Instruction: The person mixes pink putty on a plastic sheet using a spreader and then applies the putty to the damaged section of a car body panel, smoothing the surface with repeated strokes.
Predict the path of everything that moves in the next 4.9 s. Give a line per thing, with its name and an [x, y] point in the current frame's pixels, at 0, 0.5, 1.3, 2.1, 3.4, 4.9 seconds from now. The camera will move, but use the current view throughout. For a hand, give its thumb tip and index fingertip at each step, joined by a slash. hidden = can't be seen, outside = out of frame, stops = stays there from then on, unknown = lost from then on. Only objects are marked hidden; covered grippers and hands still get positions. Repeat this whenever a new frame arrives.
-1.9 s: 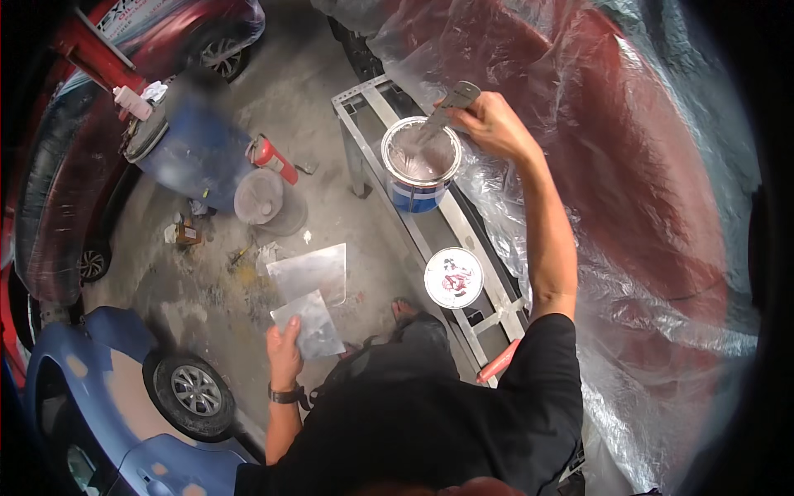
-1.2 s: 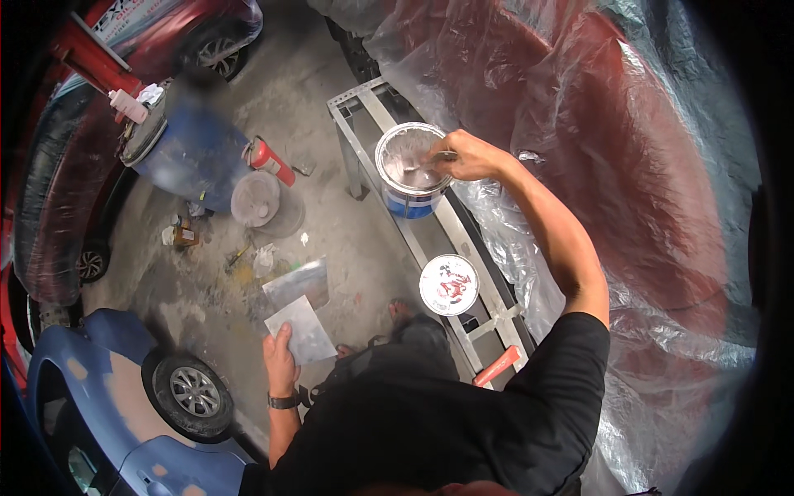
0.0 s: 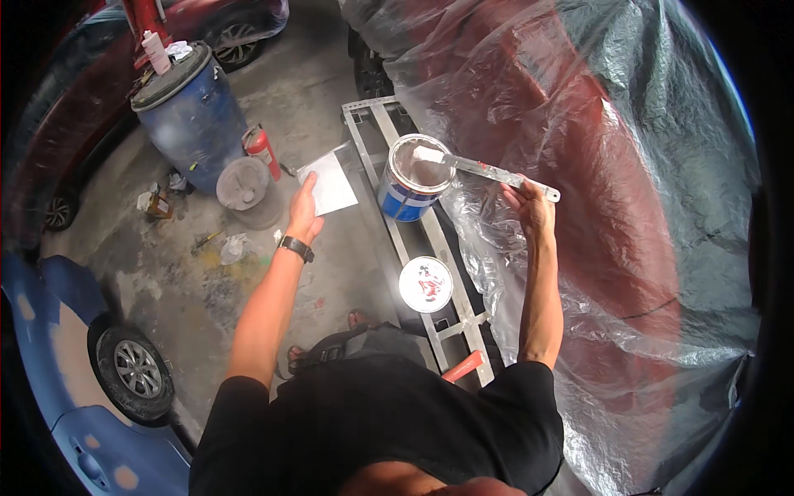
long metal stirring stick: [486, 171] [528, 157] [396, 234] [446, 161] [533, 153] [448, 154]
small square mixing sheet: [328, 185] [382, 158] [320, 169] [330, 181] [406, 150] [342, 260]
wide rectangular metal spreader: [325, 154] [365, 134] [343, 150] [330, 147] [397, 121] [352, 208]
left hand: [313, 173]/[324, 171] [367, 141]/[379, 146] [312, 146]/[326, 150] [314, 167]/[327, 165] [392, 133]/[404, 139] [321, 244]/[334, 253]
right hand: [525, 181]/[517, 177] [589, 193]/[576, 181] [453, 286]/[434, 267] [447, 163]/[441, 156] [597, 181]/[582, 169] [390, 205]/[366, 211]

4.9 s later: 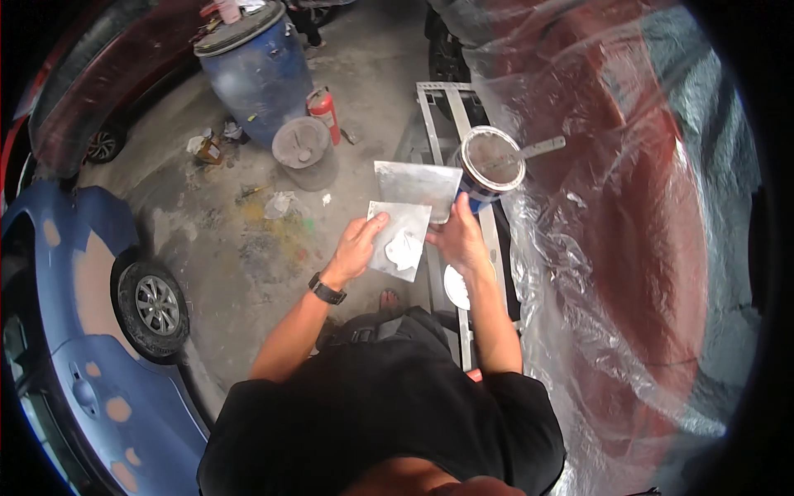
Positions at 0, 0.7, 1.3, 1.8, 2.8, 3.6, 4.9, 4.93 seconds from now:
long metal stirring stick: [524, 153] [524, 153] [524, 153] [508, 148] [604, 169] [512, 227] [526, 164] [526, 164]
small square mixing sheet: [398, 239] [400, 240] [423, 247] [372, 220] [478, 142] [440, 134] [444, 254] [445, 255]
wide rectangular metal spreader: [418, 188] [525, 267] [447, 209] [380, 178] [462, 113] [456, 114] [467, 211] [479, 216]
left hand: [381, 219]/[391, 230] [388, 221]/[408, 228] [412, 230]/[426, 234] [359, 206]/[374, 209] [464, 120]/[476, 127] [430, 113]/[445, 119] [440, 230]/[452, 241] [437, 228]/[450, 239]
right hand: [458, 194]/[432, 194] [528, 274]/[534, 269] [487, 215]/[472, 211] [503, 142]/[505, 158] [660, 201]/[647, 198] [543, 294]/[538, 277] [496, 229]/[473, 222] [507, 233]/[486, 226]

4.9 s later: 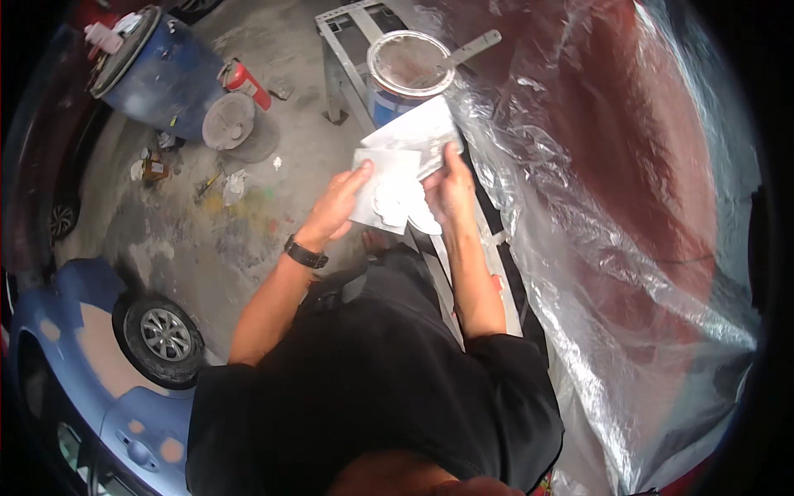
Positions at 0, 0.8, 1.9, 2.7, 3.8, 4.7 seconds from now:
small square mixing sheet: [386, 188] [373, 221] [381, 169] [296, 141] [190, 318] [129, 278]
wide rectangular metal spreader: [416, 131] [464, 227] [480, 193] [448, 156] [99, 333] [139, 219]
left hand: [364, 162]/[387, 168] [359, 199]/[377, 204] [353, 149]/[382, 148] [249, 137]/[288, 115] [179, 338]/[183, 318] [119, 292]/[122, 277]
right hand: [454, 141]/[428, 139] [463, 238]/[452, 216] [486, 201]/[480, 195] [454, 174]/[431, 137] [137, 397]/[117, 395] [135, 205]/[140, 206]

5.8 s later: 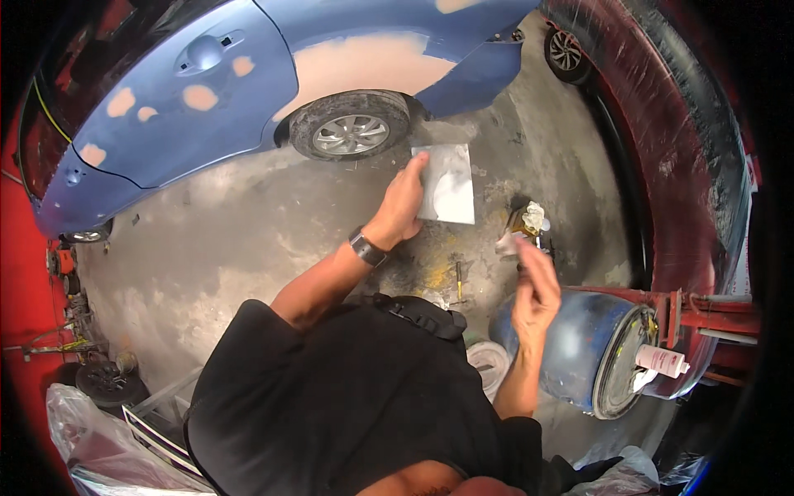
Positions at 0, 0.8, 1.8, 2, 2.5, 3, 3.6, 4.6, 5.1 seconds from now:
small square mixing sheet: [444, 184] [379, 154] [397, 170] [388, 159] [367, 154] [372, 186] [400, 146] [379, 166] [386, 168]
wide rectangular metal spreader: [510, 246] [444, 164] [431, 160] [410, 199] [395, 171] [429, 150] [410, 117] [384, 143] [389, 148]
left hand: [424, 153]/[452, 169] [366, 134]/[386, 162] [392, 145]/[392, 182] [375, 134]/[382, 168] [348, 140]/[375, 137] [357, 165]/[376, 176] [382, 133]/[397, 138] [365, 162]/[376, 163] [375, 162]/[383, 162]
right hand: [518, 279]/[515, 246] [454, 191]/[420, 156] [455, 188]/[420, 159] [434, 220]/[398, 207] [419, 194]/[385, 159] [467, 145]/[442, 139] [436, 112]/[412, 115] [420, 204]/[416, 211] [398, 155]/[398, 154]

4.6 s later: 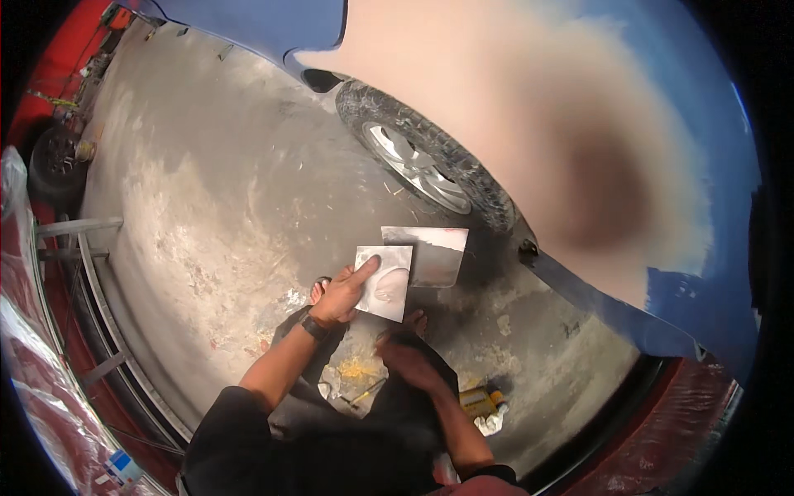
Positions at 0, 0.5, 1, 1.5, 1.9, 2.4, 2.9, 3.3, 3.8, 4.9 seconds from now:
small square mixing sheet: [383, 280] [405, 268] [388, 225] [408, 233] [390, 220] [411, 240] [418, 246] [423, 245] [420, 248] [403, 227]
wide rectangular metal spreader: [429, 254] [445, 236] [469, 240] [429, 257] [417, 268] [451, 273] [451, 267] [444, 264] [461, 276] [423, 283]
left hand: [372, 256]/[388, 268] [399, 248]/[411, 254] [378, 208]/[399, 209] [393, 225]/[397, 244] [371, 200]/[398, 201] [401, 222]/[415, 228] [415, 232]/[421, 245] [416, 230]/[420, 248] [414, 234]/[420, 248] [397, 212]/[408, 224]
right hand: [383, 360]/[374, 355] [442, 259]/[445, 253] [471, 259]/[476, 244] [429, 282]/[412, 254] [427, 304]/[412, 277] [451, 296]/[442, 268] [446, 289]/[431, 263] [449, 287]/[443, 263] [444, 291]/[433, 266] [432, 303]/[411, 282]

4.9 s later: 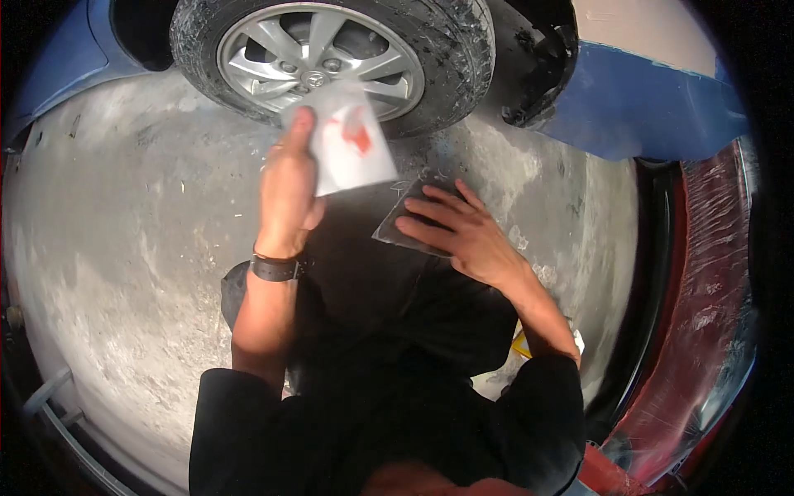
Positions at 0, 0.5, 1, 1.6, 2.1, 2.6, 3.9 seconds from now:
small square mixing sheet: [341, 139] [398, 169] [390, 158] [396, 163] [389, 174] [410, 164] [402, 160]
wide rectangular metal spreader: [422, 216] [458, 165] [486, 151] [440, 163] [430, 196] [488, 220] [465, 174]
left hand: [320, 116]/[346, 133] [371, 142]/[399, 145] [357, 135]/[376, 177] [354, 129]/[372, 175] [376, 146]/[375, 194] [358, 132]/[402, 127] [362, 129]/[384, 172]
right hand: [451, 241]/[403, 224] [458, 209]/[437, 158] [460, 209]/[448, 156] [464, 220]/[447, 159] [443, 231]/[399, 205] [456, 246]/[465, 209] [482, 204]/[459, 153]

